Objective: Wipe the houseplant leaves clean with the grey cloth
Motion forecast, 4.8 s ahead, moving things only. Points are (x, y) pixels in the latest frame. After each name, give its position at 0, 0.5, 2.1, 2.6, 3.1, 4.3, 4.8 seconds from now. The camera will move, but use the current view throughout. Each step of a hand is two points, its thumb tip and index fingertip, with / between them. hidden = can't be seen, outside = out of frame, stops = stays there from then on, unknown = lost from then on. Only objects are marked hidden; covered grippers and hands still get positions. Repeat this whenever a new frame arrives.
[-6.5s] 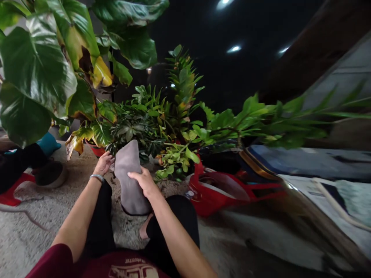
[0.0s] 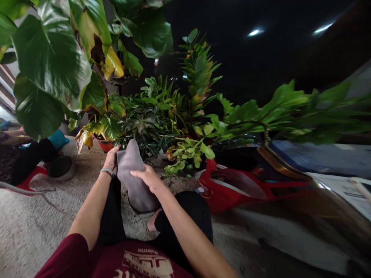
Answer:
grey cloth: (136, 176) (149, 174) (132, 175) (145, 164) (156, 159) (128, 183) (137, 192)
right hand: (131, 170)/(132, 166) (150, 160)/(150, 162) (129, 163)/(130, 163) (146, 158)/(145, 157) (158, 152)/(158, 152) (121, 165)/(120, 162) (128, 175)/(129, 174)

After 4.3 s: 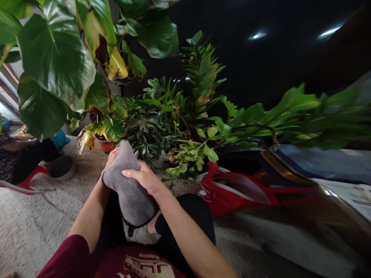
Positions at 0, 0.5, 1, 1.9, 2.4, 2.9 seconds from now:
grey cloth: (130, 185) (139, 195) (142, 193) (132, 156) (129, 150) (144, 148)
right hand: (123, 166)/(122, 164) (130, 177)/(131, 175) (136, 176)/(137, 174) (133, 154)/(133, 153) (128, 152)/(128, 150) (142, 151)/(142, 149)

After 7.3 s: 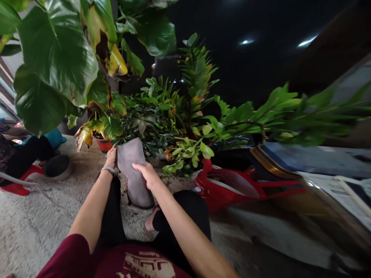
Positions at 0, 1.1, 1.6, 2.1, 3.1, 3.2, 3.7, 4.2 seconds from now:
grey cloth: (134, 171) (142, 181) (130, 176) (133, 164) (162, 139) (153, 160) (157, 147) (163, 135)
right hand: (131, 164)/(132, 163) (143, 162)/(143, 164) (126, 164)/(126, 164) (129, 157)/(129, 156) (162, 142)/(161, 141) (154, 154)/(154, 153) (159, 143)/(159, 143) (163, 137)/(164, 135)

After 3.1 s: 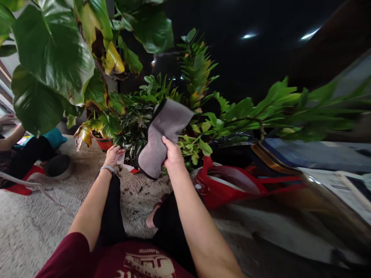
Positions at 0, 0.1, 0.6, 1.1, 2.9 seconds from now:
grey cloth: (161, 137) (152, 158) (156, 145) (162, 133) (131, 165)
right hand: (160, 140)/(160, 139) (153, 152)/(153, 151) (158, 142)/(158, 141) (161, 135)/(162, 133) (127, 155)/(127, 155)

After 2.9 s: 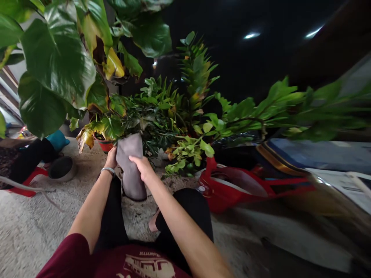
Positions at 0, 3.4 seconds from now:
grey cloth: (132, 166) (140, 188)
right hand: (128, 156)/(128, 156) (139, 167)/(140, 168)

